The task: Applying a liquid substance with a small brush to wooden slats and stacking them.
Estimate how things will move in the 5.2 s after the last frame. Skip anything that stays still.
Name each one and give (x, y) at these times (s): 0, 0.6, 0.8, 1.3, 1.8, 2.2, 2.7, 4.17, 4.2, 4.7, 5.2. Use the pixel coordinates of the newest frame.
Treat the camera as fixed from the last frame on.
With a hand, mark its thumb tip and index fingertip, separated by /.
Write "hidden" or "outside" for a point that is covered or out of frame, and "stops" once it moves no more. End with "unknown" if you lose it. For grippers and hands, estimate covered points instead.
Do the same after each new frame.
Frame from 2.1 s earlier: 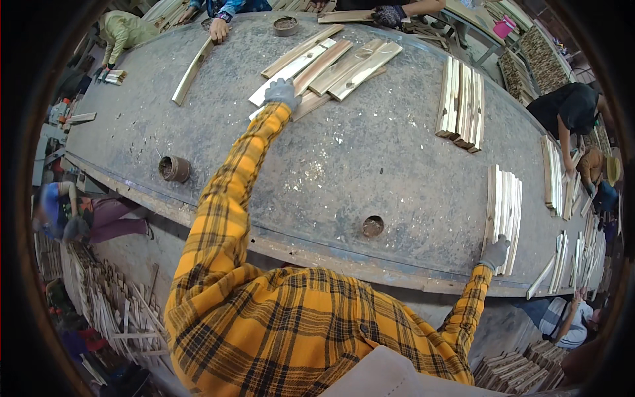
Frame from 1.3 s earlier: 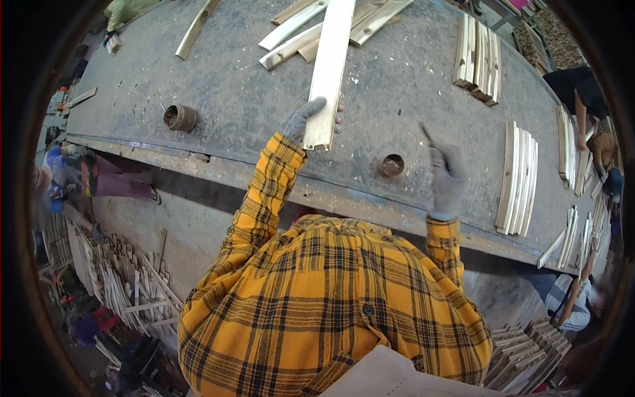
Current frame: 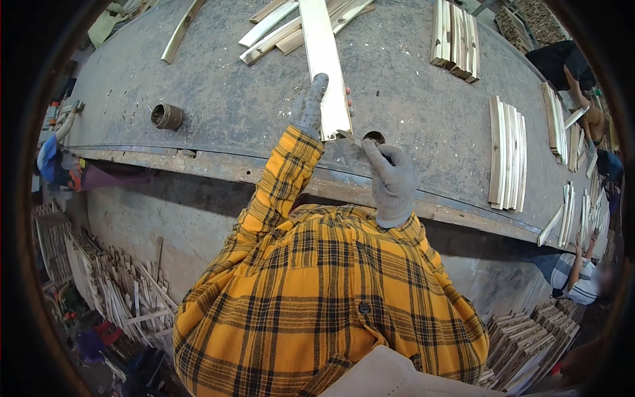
pale wooden slat with pinkish face and chipped end: (323, 60) (324, 58) (324, 59) (326, 58) (327, 60) (327, 102) (304, 78) (435, 98) (449, 103) (495, 130) (493, 147)
small thin applicator tool: (354, 140) (355, 139) (351, 143) (358, 139) (352, 148) (372, 138) (365, 143) (465, 93) (474, 98) hidden hidden
left hand: (322, 73)/(334, 80) (324, 73)/(334, 78) (325, 74)/(333, 77) (326, 73)/(336, 79) (328, 73)/(338, 79) (321, 102)/(340, 109) (292, 84)/(334, 79) (448, 139)/(440, 129) (448, 141)/(441, 129) (293, 57)/(284, 51) (305, 24)/(288, 11)
right hand: (371, 162)/(365, 146) (374, 162)/(367, 144) (373, 166)/(365, 149) (382, 158)/(374, 143) (374, 166)/(367, 150) (387, 158)/(387, 143) (377, 165)/(378, 146) (456, 107)/(456, 104) (467, 110)/(468, 109) (498, 137)/(503, 138) (492, 139)/(504, 134)

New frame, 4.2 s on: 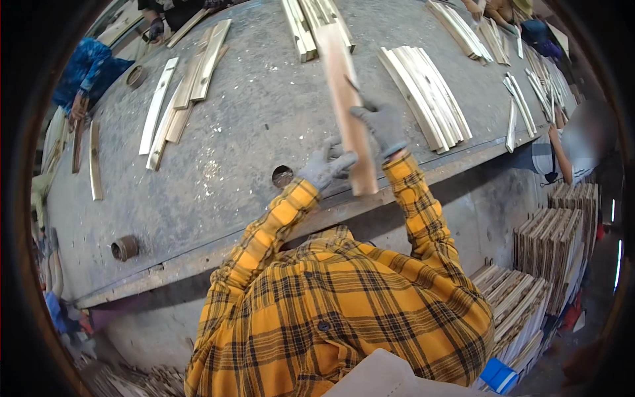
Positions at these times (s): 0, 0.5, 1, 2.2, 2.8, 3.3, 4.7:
pale wooden slat with pinkish face and chipped end: (347, 105) (414, 96) (420, 112) stops
pale wooden slat with dark knot near one end: hidden (192, 64) (182, 75) (205, 212) (204, 204) stops
small thin applicator tool: (357, 92) hidden hidden (239, 220) (229, 225) stops
left hand: (348, 154)/(341, 143) (193, 152)/(186, 148) (192, 111)/(174, 106) (231, 252)/(231, 237) (231, 237)/(211, 224) (231, 239)/(202, 221) (232, 235)/(204, 217)
right hand: (355, 110)/(359, 106) (414, 105)/(419, 103) (406, 112)/(415, 100) (254, 220)/(246, 214) (249, 230)/(235, 223) (248, 230)/(232, 226) (252, 225)/(236, 222)

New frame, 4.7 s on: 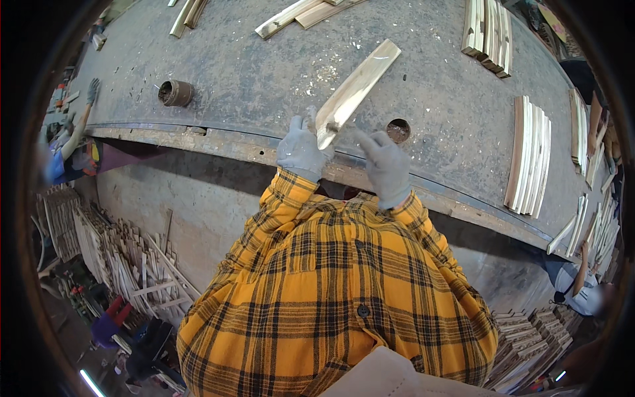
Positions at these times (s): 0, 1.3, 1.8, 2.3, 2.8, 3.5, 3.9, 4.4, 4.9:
pale wooden slat with dark knot near one end: (355, 91) (364, 80) (357, 81) (390, 98) (389, 98) (403, 85) (406, 87) (410, 84) (415, 85)
small thin applicator tool: (346, 133) (417, 187) (424, 176) (425, 123) (427, 128) (396, 128) (400, 127) stops
left hand: (330, 144)/(308, 107) (349, 136)/(328, 105) (346, 134)/(338, 122) (363, 114)/(369, 126) (358, 110)/(369, 126) (354, 90)/(385, 111) (361, 90)/(389, 111) (368, 92)/(389, 108) (373, 91)/(393, 109)
right hand: (369, 149)/(355, 135) (419, 194)/(415, 196) (429, 182)/(424, 175) (439, 127)/(439, 125) (436, 132)/(436, 128) (411, 149)/(411, 133) (417, 150)/(415, 134) (415, 150)/(417, 134) (419, 153)/(418, 138)

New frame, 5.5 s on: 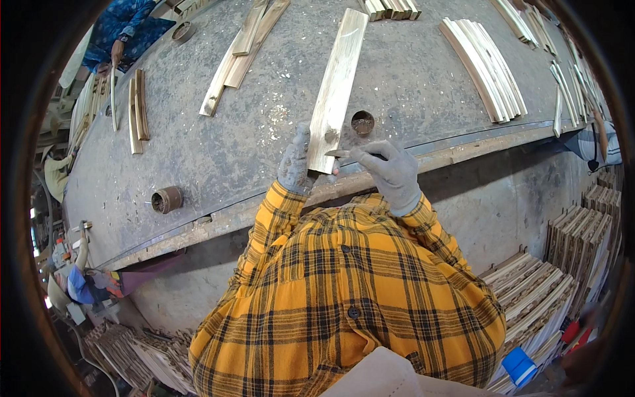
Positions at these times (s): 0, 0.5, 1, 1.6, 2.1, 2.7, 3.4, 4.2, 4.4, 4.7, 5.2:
pale wooden slat with dark knot near one end: (335, 89) (406, 79) (463, 57) (478, 78) stops
pale wooden slat with knot on its edge: (249, 27) (249, 27) (249, 27) (249, 27) (252, 13) (268, 107) (286, 133) (292, 147) (285, 155) (292, 154) (286, 167)
small thin applicator tool: (342, 153) (422, 76) hidden hidden hidden (381, 114) (304, 154) (377, 124) (378, 125) (386, 127) (372, 131)
left hand: (296, 125)/(329, 127) (384, 124)/(390, 118) (323, 109)/(316, 101) (242, 119)/(227, 117) (255, 45)/(236, 40) (281, 169)/(263, 153) (301, 188)/(284, 162) (305, 211)/(279, 185) (295, 216)/(291, 190) (302, 213)/(300, 192) (286, 203)/(301, 204)
right hand: (367, 160)/(356, 150) (411, 90)/(411, 91) (470, 77)/(478, 77) (492, 93)/(505, 90) (451, 108)/(461, 98) (394, 125)/(392, 118) (329, 159)/(312, 153) (393, 117)/(390, 116) (392, 115)/(390, 114) (398, 116)/(397, 117) (380, 125)/(383, 125)

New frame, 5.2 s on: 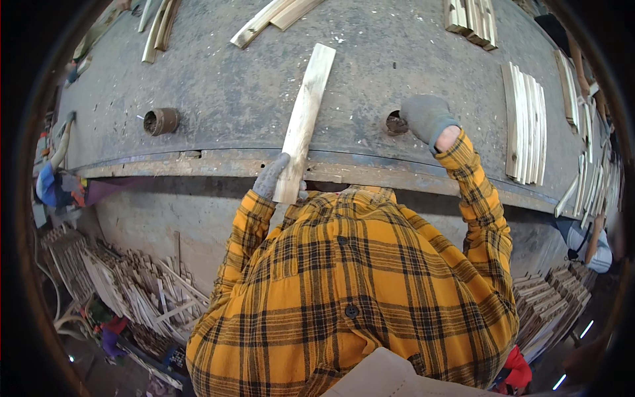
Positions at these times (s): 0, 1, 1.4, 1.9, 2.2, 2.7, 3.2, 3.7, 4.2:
pale wooden slat with knot on its edge: (305, 119) (319, 98) (325, 96) (327, 98) (329, 92) (333, 87) (352, 71) (381, 40) outside
small thin applicator tool: (399, 119) (335, 111) (338, 110) (341, 125) (340, 123) (348, 124) (359, 115) (388, 98) (423, 15)
left hand: (286, 157)/(299, 164) (308, 125)/(332, 122) (309, 123)/(337, 126) (312, 118)/(337, 124) (310, 117)/(331, 120) (316, 113)/(343, 117) (325, 104)/(341, 112) (354, 85)/(359, 95) (345, 36)/(337, 24)
right hand: (410, 117)/(412, 117) (359, 130)/(349, 117) (366, 130)/(353, 117) (371, 136)/(358, 122) (368, 134)/(356, 120) (373, 135)/(364, 120) (385, 129)/(374, 113) (388, 114)/(396, 106) (430, 22)/(436, 27)

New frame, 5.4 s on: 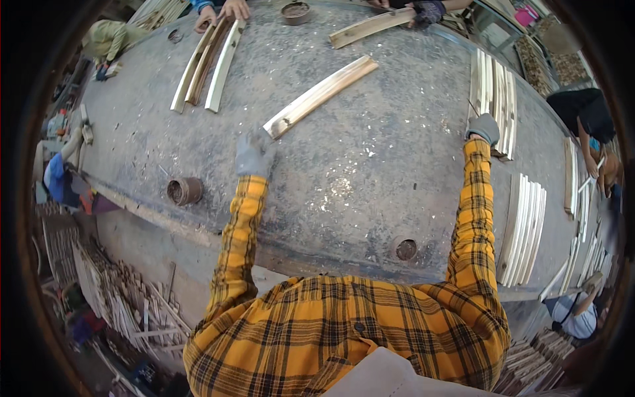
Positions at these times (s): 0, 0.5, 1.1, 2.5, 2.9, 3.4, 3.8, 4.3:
pale wooden slat with knot on its edge: (475, 89) (467, 143) stops
brown and cream wooden slat with knotted end: (320, 93) (321, 113) (322, 163) (320, 186) (341, 148) (344, 155) (340, 160) (344, 162)
small thin applicator tool: (473, 110) (478, 120) (414, 238) (372, 252) (378, 231) (351, 235) (353, 235) (344, 237)
left hand: (272, 146)/(255, 126) (287, 173)/(268, 147) (324, 191)/(312, 178) (291, 205)/(341, 197) (349, 169)/(339, 156) (348, 175)/(331, 148) (345, 176)/(330, 152) (348, 179)/(336, 155)
right hand: (476, 118)/(480, 121) (475, 130)/(489, 136) (427, 238)/(427, 238) (387, 260)/(384, 259) (387, 246)/(383, 243) (369, 251)/(366, 240) (379, 256)/(369, 244) (367, 255)/(357, 244)

